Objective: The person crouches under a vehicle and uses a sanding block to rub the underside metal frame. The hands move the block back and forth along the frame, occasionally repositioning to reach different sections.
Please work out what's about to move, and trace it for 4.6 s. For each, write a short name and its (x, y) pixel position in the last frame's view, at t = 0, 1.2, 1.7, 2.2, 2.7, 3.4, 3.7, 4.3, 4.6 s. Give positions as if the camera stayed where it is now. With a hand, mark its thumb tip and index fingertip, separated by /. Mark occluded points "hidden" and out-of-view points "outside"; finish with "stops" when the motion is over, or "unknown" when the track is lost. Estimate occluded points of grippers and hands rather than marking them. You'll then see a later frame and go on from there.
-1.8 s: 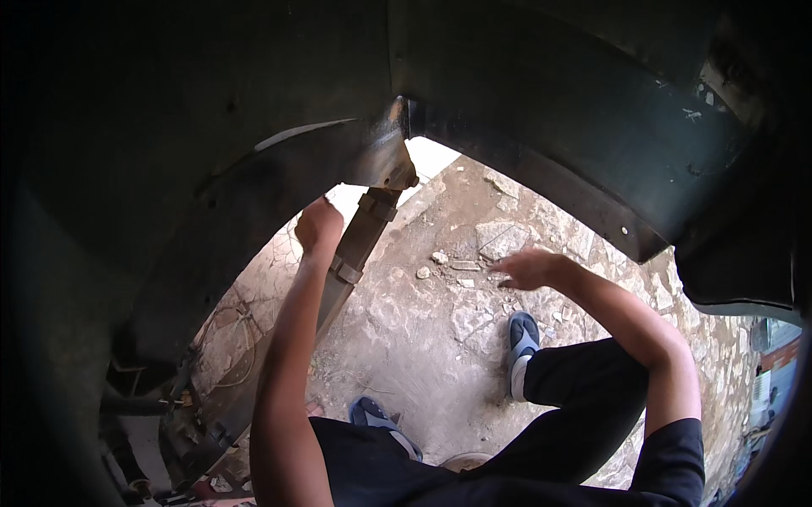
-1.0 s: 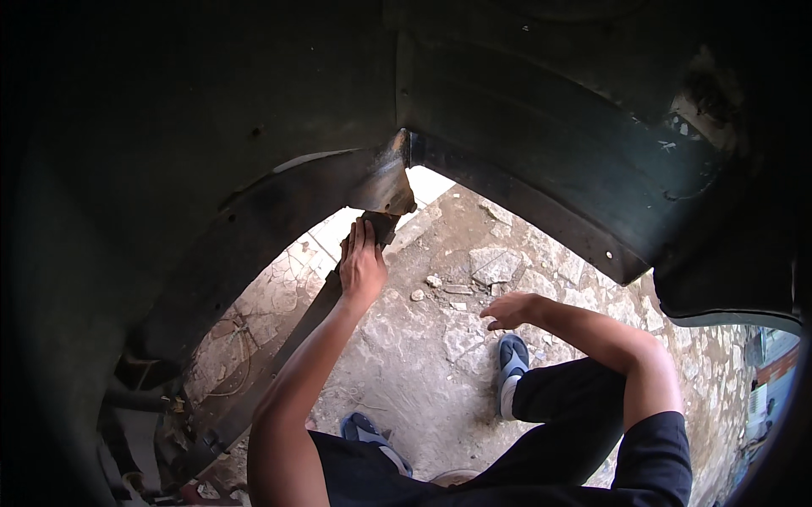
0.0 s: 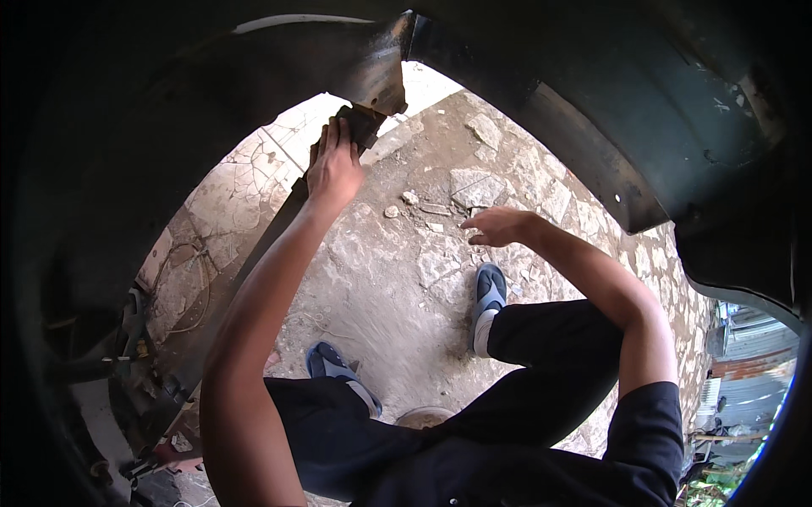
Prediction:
left hand: (354, 146)/(339, 118) (355, 149)/(351, 120) (368, 146)/(360, 110) (360, 146)/(346, 113) (371, 160)/(355, 118) (362, 154)/(340, 116) (363, 154)/(345, 116) (364, 163)/(345, 119) (368, 164)/(350, 123)
right hand: (472, 247)/(465, 230) (470, 243)/(464, 224) (470, 257)/(462, 238) (470, 235)/(462, 217) (451, 254)/(445, 236) (456, 255)/(448, 237) stops

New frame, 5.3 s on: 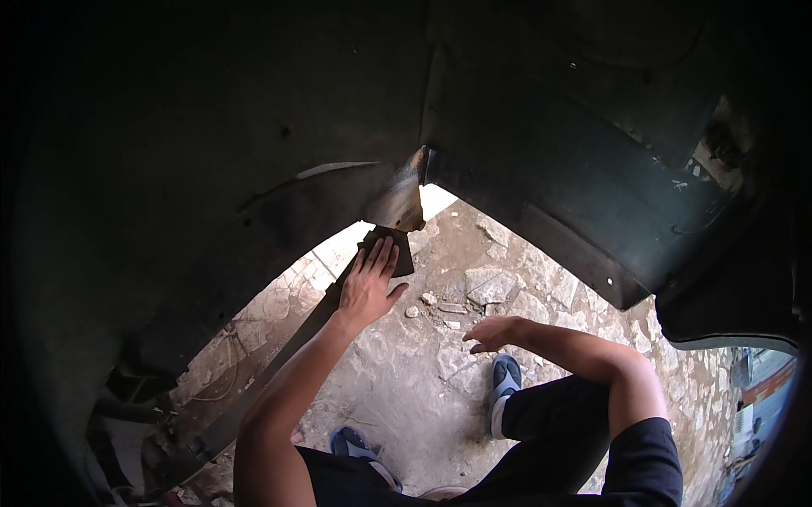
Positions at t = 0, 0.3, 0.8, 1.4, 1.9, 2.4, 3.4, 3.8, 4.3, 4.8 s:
dark sandpaper piece: (392, 255) (393, 249) (390, 247) (383, 247) (380, 248) (388, 250) (377, 243) stops
left hand: (404, 283)/(391, 244) (405, 278)/(390, 238) (400, 268)/(386, 233) (398, 272)/(379, 234) (391, 270)/(375, 235) (392, 273)/(385, 239) (372, 265)/(373, 238) stops

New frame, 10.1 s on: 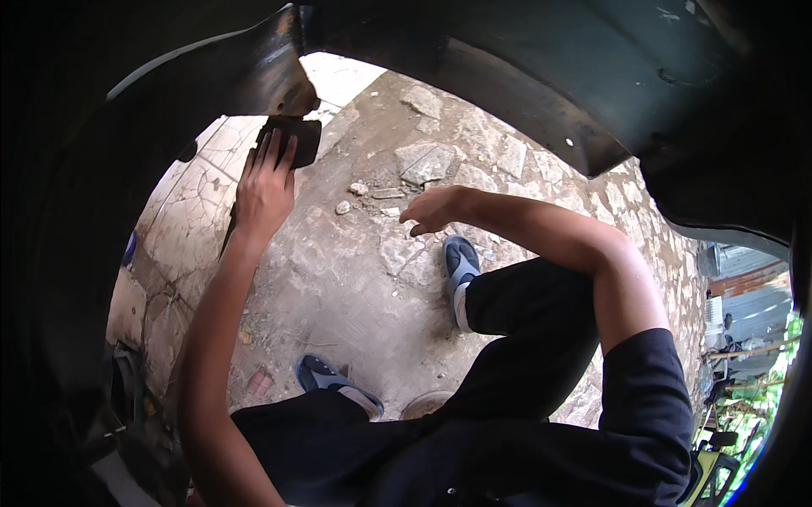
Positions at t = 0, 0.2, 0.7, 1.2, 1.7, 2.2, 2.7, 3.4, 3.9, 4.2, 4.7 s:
dark sandpaper piece: (293, 142) (283, 135) (276, 138) (281, 135) (276, 132) (280, 132) (285, 133) (289, 141) (279, 138) (288, 140) (281, 140)
left hand: (285, 165)/(290, 131) (276, 161)/(280, 129) (271, 162)/(276, 126) (279, 161)/(280, 124) (276, 156)/(270, 125) (277, 157)/(271, 126) (283, 161)/(282, 125) (286, 167)/(286, 132) (278, 162)/(275, 132) (295, 161)/(293, 126) (289, 158)/(286, 129)

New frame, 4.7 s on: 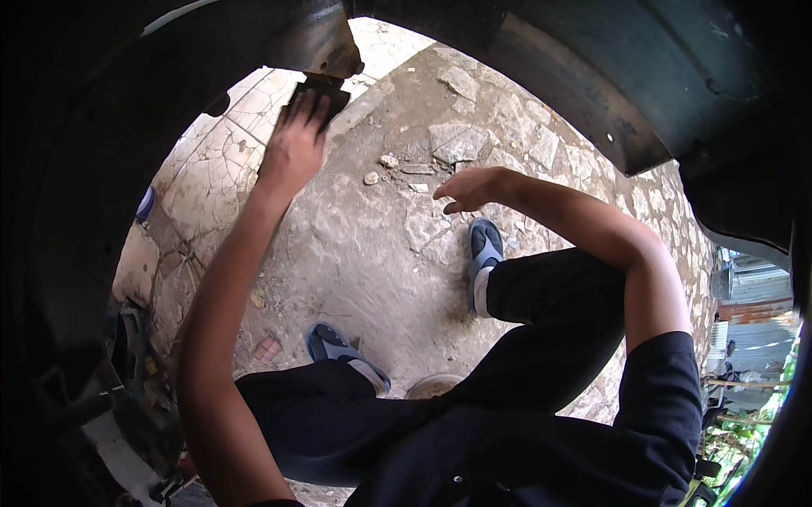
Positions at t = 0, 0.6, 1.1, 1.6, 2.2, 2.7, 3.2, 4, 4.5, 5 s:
dark sandpaper piece: (318, 105) (318, 104) (316, 105) (309, 107) (303, 106) (302, 104) (309, 102) (323, 104) (317, 100) (313, 103)
left hand: (325, 124)/(324, 95) (317, 128)/(319, 94) (321, 127)/(320, 97) (311, 118)/(304, 89) (309, 123)/(309, 90) (302, 122)/(300, 90) (319, 126)/(315, 93) (333, 130)/(331, 100) (330, 129)/(324, 96) (330, 129)/(329, 93)

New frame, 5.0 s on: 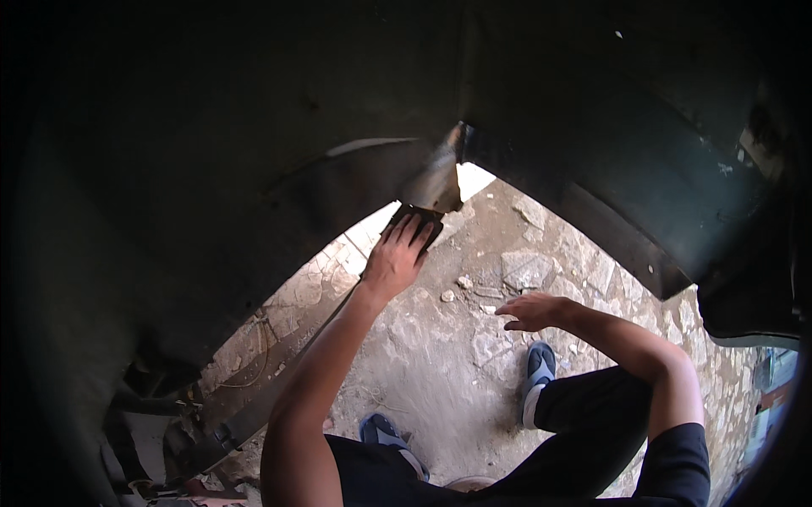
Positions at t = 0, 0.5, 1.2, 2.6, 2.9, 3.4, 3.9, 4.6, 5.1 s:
dark sandpaper piece: (415, 227) (411, 233) (416, 232) (423, 230) (417, 238) (418, 237) (425, 249) (369, 277) (369, 273)
left hand: (425, 252)/(429, 222) (416, 250)/(419, 226) (416, 252)/(410, 213) (398, 271)/(370, 268) (397, 282)/(369, 243) (407, 286)/(384, 249) (345, 286)/(327, 256) (271, 306)/(256, 281) (248, 391)/(237, 367)
right hand: (506, 331)/(497, 313) (439, 272)/(416, 246) (442, 245)/(428, 225) (433, 246)/(417, 219) (434, 253)/(413, 225) (430, 253)/(412, 227) (436, 260)/(409, 241) (383, 283)/(356, 280) (378, 280)/(358, 269)

